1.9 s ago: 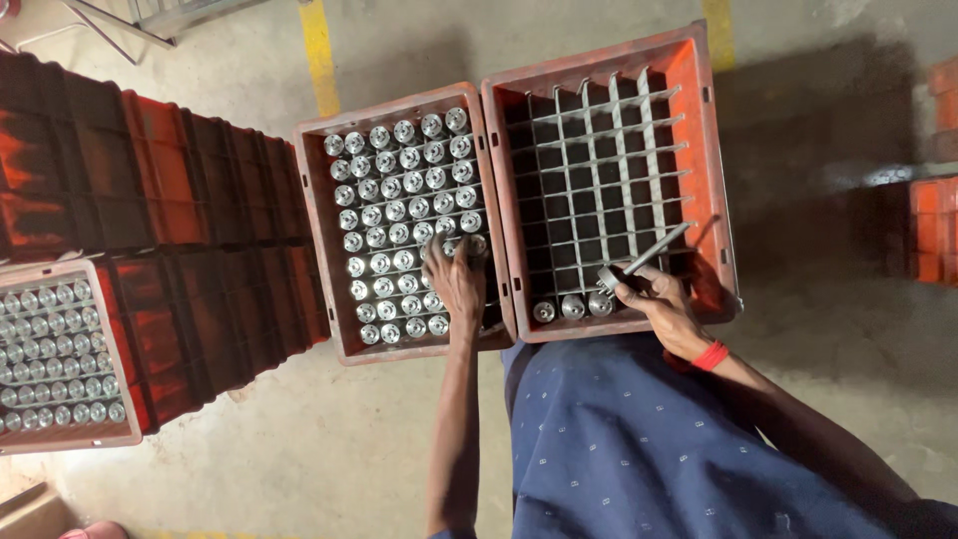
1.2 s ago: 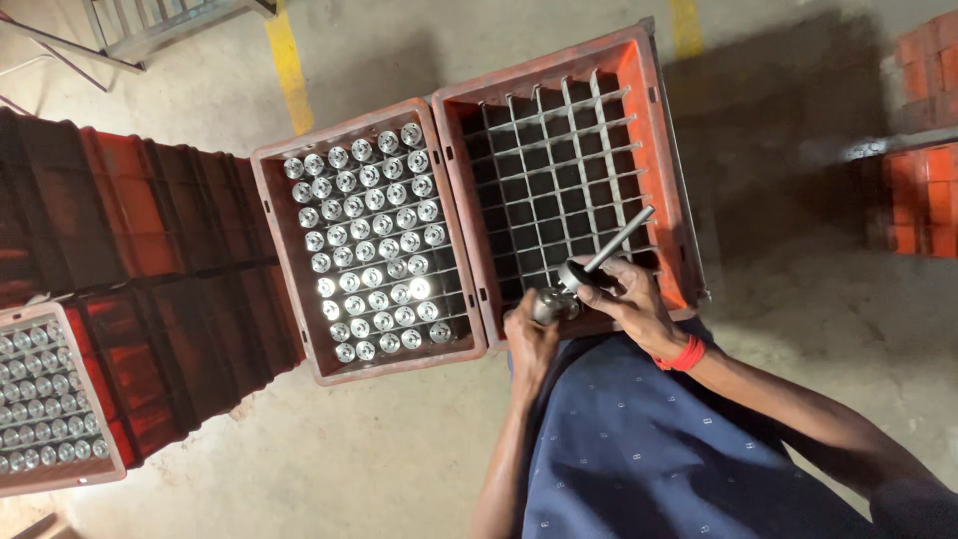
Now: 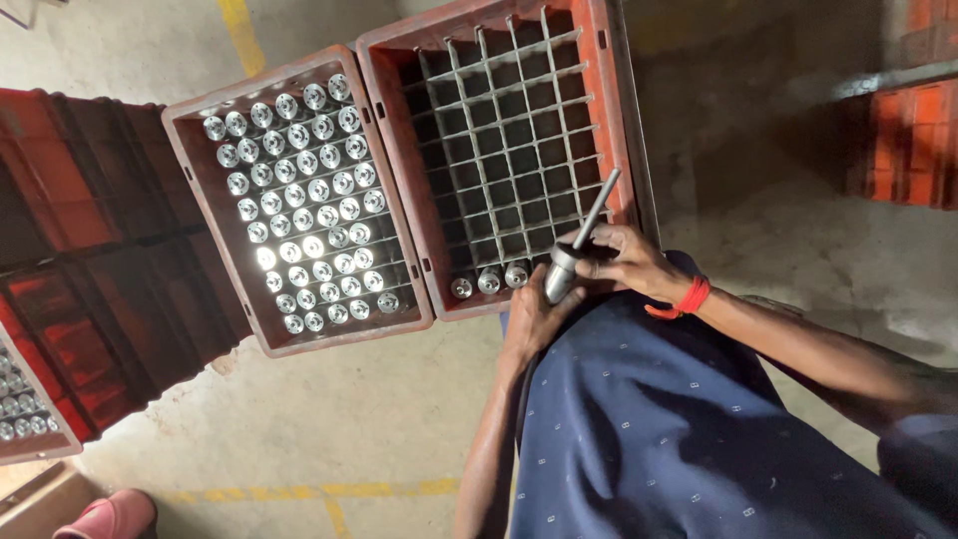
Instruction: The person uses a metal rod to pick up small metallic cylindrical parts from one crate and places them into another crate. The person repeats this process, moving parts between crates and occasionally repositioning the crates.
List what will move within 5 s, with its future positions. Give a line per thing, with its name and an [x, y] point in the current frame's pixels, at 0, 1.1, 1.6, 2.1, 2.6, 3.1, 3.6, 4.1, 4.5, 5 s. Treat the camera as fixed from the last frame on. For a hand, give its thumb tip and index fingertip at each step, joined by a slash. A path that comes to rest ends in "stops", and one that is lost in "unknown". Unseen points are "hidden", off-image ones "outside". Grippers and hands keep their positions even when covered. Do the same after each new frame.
metal rod tool with pronged head: [584, 231] [586, 219] [549, 212] [603, 214] [665, 182] [601, 192] [567, 216] [563, 240] [685, 169] [674, 214]
small metal cylinder: [558, 280] [528, 272] stops
small metal cylinder: [374, 201] [370, 205] [460, 271] [570, 277] [553, 266] stops
small metal cylinder: [365, 174] [365, 174] [365, 174] [365, 174] [365, 174] [373, 157] [382, 244] [506, 296] [584, 266] [565, 267]
left hand: [578, 293]/[554, 276] [399, 208]/[374, 188] [497, 260]/[488, 245] [594, 282]/[568, 253] [522, 250]/[519, 238] [404, 161]/[378, 146] [442, 220]/[437, 227] [560, 286]/[541, 266] [596, 282]/[600, 246] [401, 195]/[382, 184]
right hand: [577, 268]/[563, 242] [570, 250]/[567, 222] [532, 254]/[526, 224] [596, 248]/[580, 223] [648, 218]/[638, 193] [586, 223]/[581, 204] [552, 249]/[549, 224] [549, 284]/[536, 250] [652, 205]/[649, 179] [648, 237]/[644, 219]

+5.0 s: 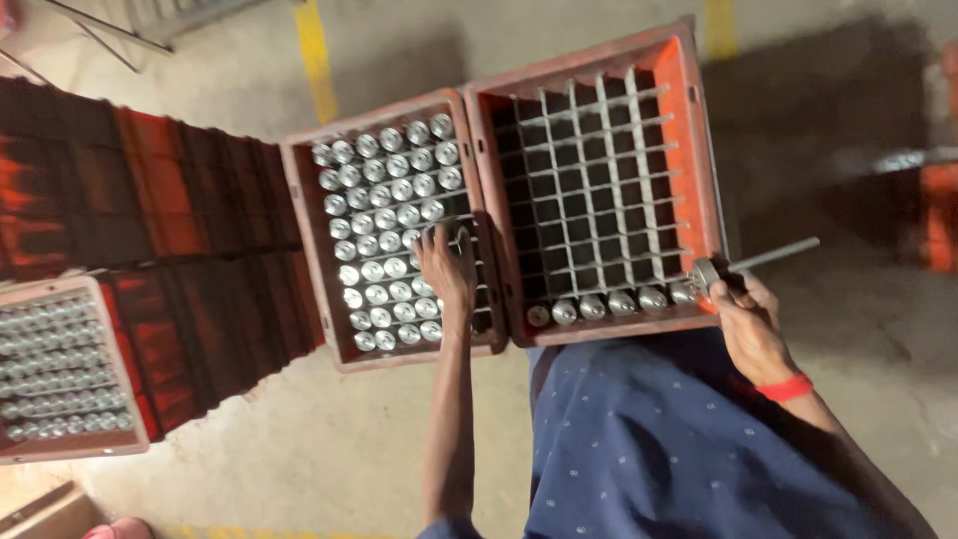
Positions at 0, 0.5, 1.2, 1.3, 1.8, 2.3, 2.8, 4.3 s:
metal rod tool with pronged head: [741, 265] [685, 273] [621, 291] [624, 291] [665, 231] [687, 268] [712, 280] [669, 234]
small metal cylinder: [451, 178] [419, 195] [587, 327] [594, 332] [550, 304] [535, 288] stops
small metal cylinder: [446, 153] [446, 153] [446, 153] [446, 153] [446, 153] [446, 153] [430, 171] [563, 289]
left hand: [472, 231]/[457, 220] [443, 202]/[420, 185] [613, 337]/[599, 312] [618, 342]/[606, 317] [568, 317]/[549, 292] [471, 216]/[456, 206] [458, 180]/[427, 160] [566, 313]/[562, 283]
right hand: [714, 286]/[710, 269] [659, 296]/[658, 273] [610, 329]/[596, 295] [615, 329]/[601, 296] [640, 265]/[634, 243] [661, 294]/[658, 269] [672, 308]/[672, 284] [641, 265]/[638, 245]

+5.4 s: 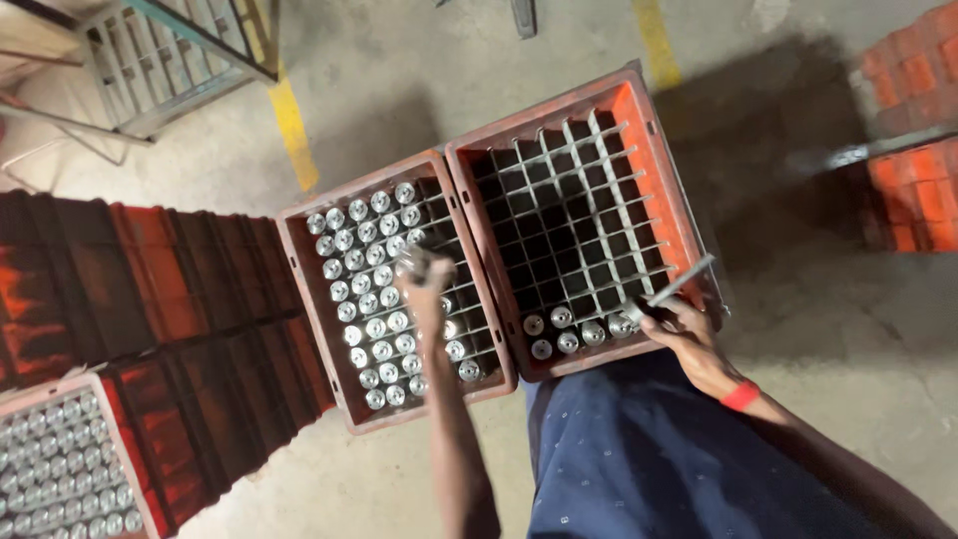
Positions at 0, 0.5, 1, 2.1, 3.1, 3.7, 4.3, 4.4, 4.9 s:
metal rod tool with pronged head: [665, 292] [626, 302] [672, 249] [608, 295] [689, 264] [628, 291] [619, 281] [631, 285] [701, 240]
small metal cylinder: [415, 264] [597, 340] [582, 312] hidden [584, 309] stops
small metal cylinder: [455, 350] [455, 350] [455, 350] [533, 339] [610, 301] stops
small metal cylinder: [469, 370] [469, 370] [469, 370] [469, 370] [469, 370] [459, 380] [585, 330] [599, 329] [637, 299]
left hand: [446, 254]/[438, 251] [621, 346]/[602, 329] [583, 339]/[583, 308] [554, 333]/[546, 331] [595, 340]/[587, 319] [468, 393]/[443, 383] [585, 340]/[570, 324] [603, 344]/[588, 327] [641, 336]/[624, 298]
right hand: [642, 325]/[636, 302] [617, 336]/[602, 305] [653, 281]/[648, 262] [600, 330]/[590, 305] [674, 292]/[669, 277] [615, 322]/[606, 301] [607, 314]/[598, 291] [617, 321]/[609, 294] [677, 272]/[670, 253]

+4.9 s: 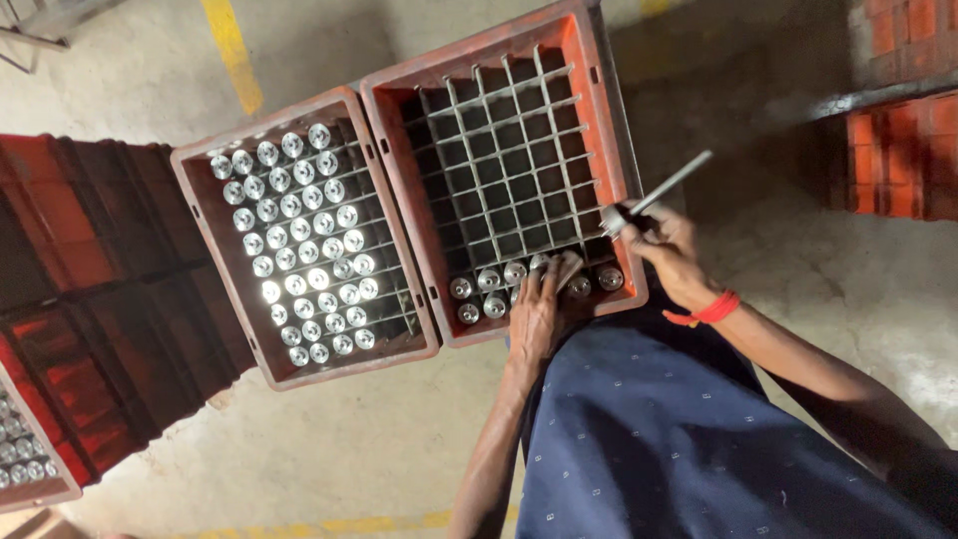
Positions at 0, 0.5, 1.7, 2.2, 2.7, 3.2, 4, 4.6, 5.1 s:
metal rod tool with pronged head: [647, 201] [634, 236] [582, 265] [670, 209] [636, 236] [561, 249] [556, 257] [619, 225] [592, 248]
small metal cylinder: [368, 287] [368, 287] [552, 302] [595, 265] [598, 257] [602, 248] stops
small metal cylinder: [364, 264] [364, 264] [364, 264] [364, 264] [367, 262] [373, 286] [533, 301] [452, 261] [452, 261]
left hand: [577, 298]/[563, 258] [404, 300]/[382, 285] [574, 312]/[558, 285] [581, 288]/[586, 261] [394, 262]/[363, 246] [400, 284]/[399, 272] [555, 310]/[543, 288] [436, 281]/[428, 264] [374, 246]/[343, 235]
right hand: [618, 234]/[614, 213] [609, 265]/[607, 251] [568, 303]/[558, 271] [639, 238]/[637, 218] [610, 267]/[607, 248] [545, 280]/[540, 254] [551, 296]/[538, 265] [596, 255]/[595, 236] [572, 276]/[572, 251]

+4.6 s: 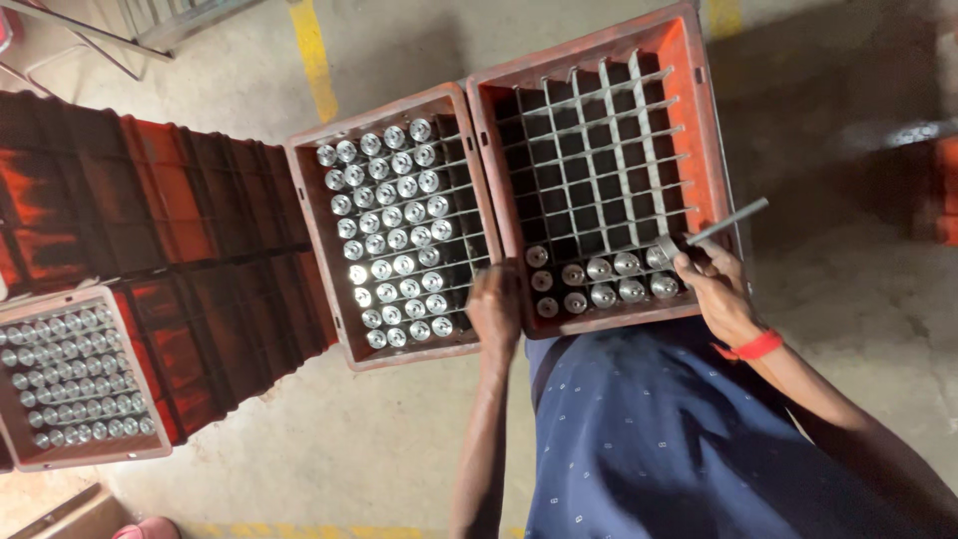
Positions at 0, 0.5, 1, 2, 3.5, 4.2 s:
metal rod tool with pronged head: [704, 232] [674, 254] [631, 245] [700, 243] [713, 204] [673, 240]
small metal cylinder: [442, 229] [434, 238] [585, 293] [564, 250] stops
small metal cylinder: [437, 205] [437, 205] [437, 205] [437, 205] [592, 255] [591, 245]
left hand: [509, 279]/[503, 262] [454, 240]/[425, 229] [593, 297]/[585, 281] [472, 228]/[462, 220] [598, 279]/[584, 245] [455, 300]/[434, 298]
right hand: [677, 262]/[676, 242] [651, 281]/[650, 256] [611, 283]/[605, 257] [669, 271]/[669, 248] [682, 240]/[676, 220] [653, 272]/[647, 249]

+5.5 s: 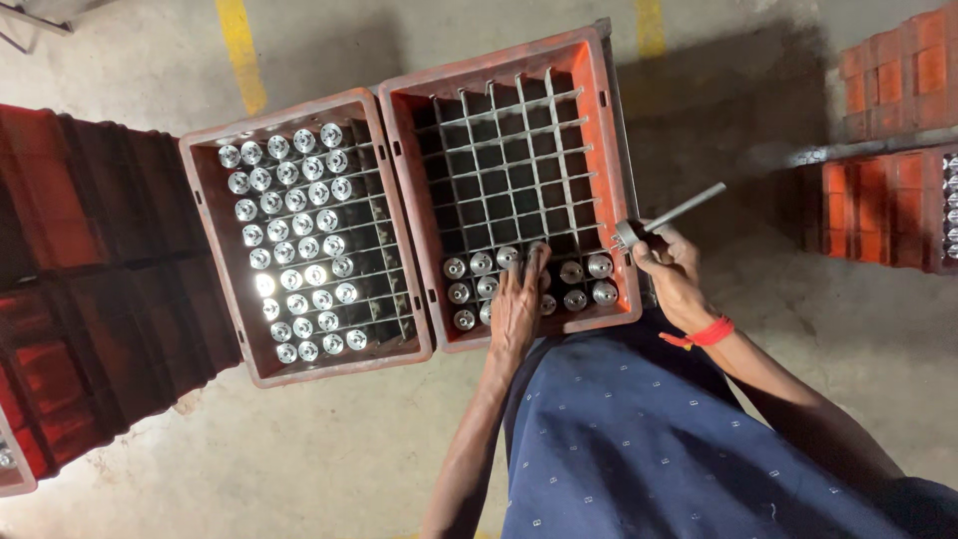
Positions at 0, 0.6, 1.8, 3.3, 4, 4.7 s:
metal rod tool with pronged head: [660, 220] [607, 247] [598, 257] [529, 266] [670, 215] [628, 243]
small metal cylinder: [356, 340] [367, 337] [565, 301] [563, 245] stops
small metal cylinder: [346, 292] [346, 292] [346, 292] [445, 305] [584, 256] [603, 234]
left hand: [536, 285]/[536, 245] [384, 333]/[353, 324] [582, 312]/[564, 289] [471, 301]/[460, 294] [583, 287]/[576, 244] [368, 267]/[342, 256]
right hand: [630, 249]/[628, 227] [588, 279]/[584, 257] [585, 294]/[575, 269] [519, 303]/[513, 277] [640, 244]/[640, 223] [603, 270]/[599, 250]

